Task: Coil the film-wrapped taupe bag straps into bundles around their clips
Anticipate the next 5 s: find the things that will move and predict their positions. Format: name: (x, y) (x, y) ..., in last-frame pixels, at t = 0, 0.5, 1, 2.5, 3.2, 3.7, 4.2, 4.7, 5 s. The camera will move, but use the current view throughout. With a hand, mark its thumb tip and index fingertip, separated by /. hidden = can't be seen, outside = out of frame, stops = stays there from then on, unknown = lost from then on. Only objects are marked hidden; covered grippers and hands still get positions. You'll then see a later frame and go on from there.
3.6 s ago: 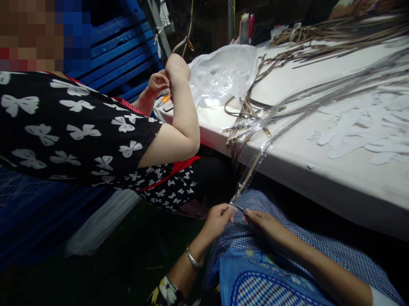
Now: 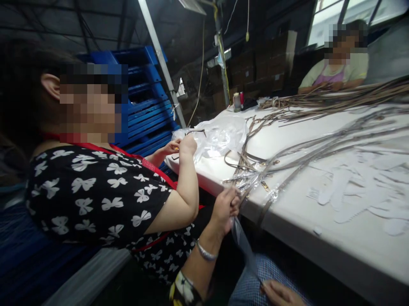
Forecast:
film-wrapped taupe strap with gold clips: (316, 155) (316, 155) (303, 164) (295, 288) (282, 267) (292, 284) (290, 290) (299, 251) (332, 242)

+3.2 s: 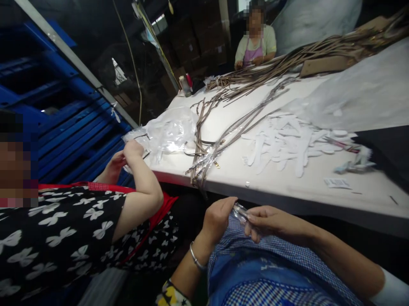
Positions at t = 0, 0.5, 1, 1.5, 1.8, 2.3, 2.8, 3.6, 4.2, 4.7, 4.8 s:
film-wrapped taupe strap with gold clips: (240, 212) (246, 219) (246, 222) (247, 197) (262, 183) (242, 209) (242, 226) (242, 202) (243, 210) (248, 196) (246, 202)
left hand: (232, 208)/(240, 198) (239, 211)/(245, 203) (234, 210)/(242, 204) (241, 211)/(248, 214) (248, 220)/(255, 228) (218, 204)/(225, 216) (233, 228)/(236, 212) (217, 207)/(225, 221) (232, 218)/(235, 208) (229, 217)/(239, 230) (223, 209)/(232, 224)
right hand: (247, 216)/(246, 230) (242, 213)/(243, 226) (246, 218)/(245, 229) (254, 197)/(245, 190) (260, 172)/(257, 164) (244, 219)/(244, 221) (230, 225)/(238, 237) (237, 218)/(230, 210) (231, 204)/(227, 216) (244, 206)/(234, 198) (243, 216)/(236, 210)

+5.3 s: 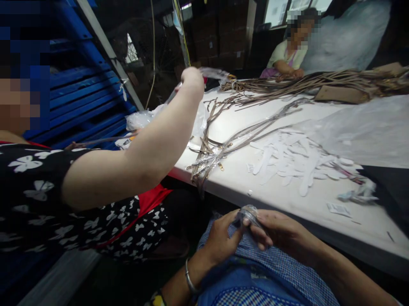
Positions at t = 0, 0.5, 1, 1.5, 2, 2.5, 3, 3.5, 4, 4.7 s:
film-wrapped taupe strap with gold clips: (248, 215) (260, 200) (249, 211) (253, 236) (272, 216) (287, 195) (271, 211) (279, 201) (270, 201) (264, 197)
left hand: (244, 226)/(248, 217) (255, 224)/(259, 233) (234, 212)/(235, 204) (238, 218)/(251, 212) (256, 209)/(261, 202) (273, 219)/(277, 231) (269, 219)/(272, 235) (269, 215)/(272, 202) (261, 212)/(264, 197) (264, 208)/(261, 198)
right hand: (257, 215)/(249, 226) (262, 210)/(251, 199) (251, 218)/(251, 223) (260, 242)/(260, 260) (295, 222)/(271, 220) (281, 205)/(274, 195) (269, 230)/(260, 208) (277, 208)/(270, 192) (273, 214)/(262, 194) (262, 211)/(259, 191)

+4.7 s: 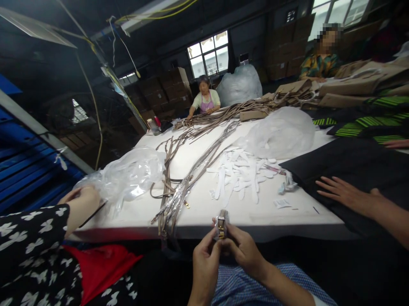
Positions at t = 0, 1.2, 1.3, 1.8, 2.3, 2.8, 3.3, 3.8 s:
film-wrapped taupe strap with gold clips: (222, 225) (209, 216) (210, 215) (213, 216) (215, 216) (207, 219) (203, 214) (207, 215)
white paper strip: hidden hidden hidden hidden hidden (225, 178) (222, 206) (216, 246)
left hand: (224, 238)/(221, 226) (211, 224)/(207, 215) (212, 223)/(208, 215) (214, 223)/(210, 215) (217, 225)/(212, 215) (208, 228)/(205, 218) (204, 218)/(208, 216) (210, 217)/(211, 215)
right hand: (223, 242)/(216, 221) (256, 174)/(256, 176) (255, 177)/(255, 176) (255, 178)/(254, 180) (226, 189)/(236, 187) (230, 182)/(228, 183) (224, 210)/(224, 206) (223, 241)/(222, 247)

